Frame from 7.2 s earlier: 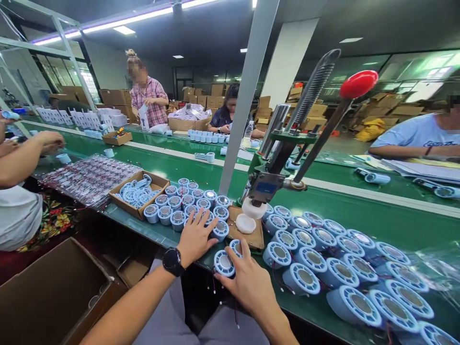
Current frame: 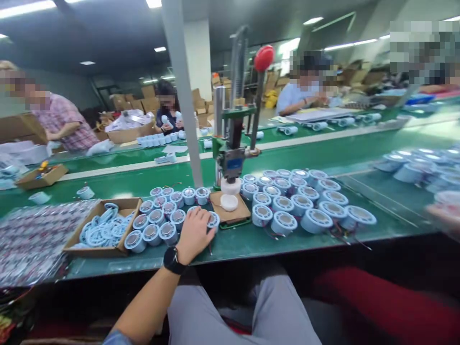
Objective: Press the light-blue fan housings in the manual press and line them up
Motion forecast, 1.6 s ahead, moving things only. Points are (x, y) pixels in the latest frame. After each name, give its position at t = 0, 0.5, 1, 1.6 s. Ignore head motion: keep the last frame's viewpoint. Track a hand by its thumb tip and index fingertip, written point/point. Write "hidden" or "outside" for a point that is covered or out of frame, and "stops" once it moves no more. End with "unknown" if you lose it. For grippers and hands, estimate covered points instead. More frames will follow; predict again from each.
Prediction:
light-blue fan housing: (211, 221) (197, 229) (209, 238) (212, 248)
light-blue fan housing: (203, 196) (200, 197) (206, 209) (216, 227)
left hand: (213, 227)/(214, 217) (186, 205)/(195, 192) (198, 210)/(207, 204) (199, 211)/(208, 206)

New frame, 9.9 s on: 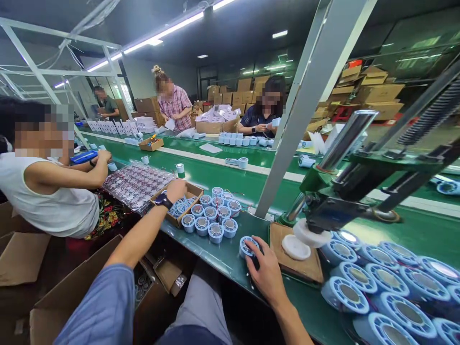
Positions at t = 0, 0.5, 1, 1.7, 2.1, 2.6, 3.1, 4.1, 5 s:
press lever with red knob: hidden outside outside outside outside outside (456, 76) outside outside
light-blue fan housing: (249, 248) (264, 273) (282, 285) (266, 274) (262, 268) (274, 241) (305, 241) (302, 242) (316, 261)
light-blue grille ring: hidden (180, 183) (250, 268) (262, 267) (263, 266) (275, 239) hidden hidden (317, 258)
right hand: (248, 256)/(245, 243) (263, 280)/(258, 265) (282, 294)/(275, 276) (271, 283)/(278, 262) (267, 281)/(271, 257) outside outside/(452, 70) outside (300, 255)/(332, 253)

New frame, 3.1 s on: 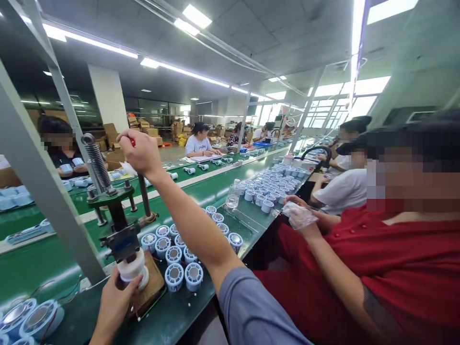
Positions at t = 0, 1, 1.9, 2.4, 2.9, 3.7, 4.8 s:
press lever with red knob: (129, 143) (195, 231) (144, 149) stops
light-blue fan housing: (134, 277) (135, 278) (145, 290) hidden hidden hidden hidden
light-blue fan housing: hidden outside outside outside outside (146, 339) outside
left hand: (139, 274)/(130, 265) (142, 288)/(130, 268) outside outside outside outside outside/(107, 328)
right hand: (123, 137)/(116, 142) (177, 239)/(163, 235) (131, 303)/(152, 266) unknown

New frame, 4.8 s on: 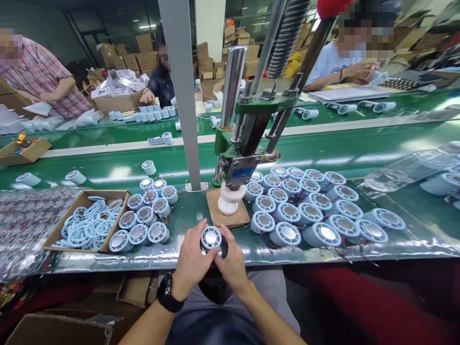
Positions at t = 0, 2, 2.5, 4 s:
press lever with red knob: (333, 6) (389, 248) (300, 23) (312, 9)
light-blue fan housing: (211, 240) (232, 205) (232, 205) (381, 200)
light-blue grille ring: (211, 237) hidden hidden (383, 195)
light-blue fan housing: (149, 167) (149, 167) (185, 214) (195, 215)
left hand: (210, 246)/(207, 221) (169, 156)/(167, 151) (192, 201)/(182, 198) (114, 215)/(116, 210)
right hand: (215, 247)/(219, 225) (381, 257)/(392, 232) outside (380, 175)/(393, 187)

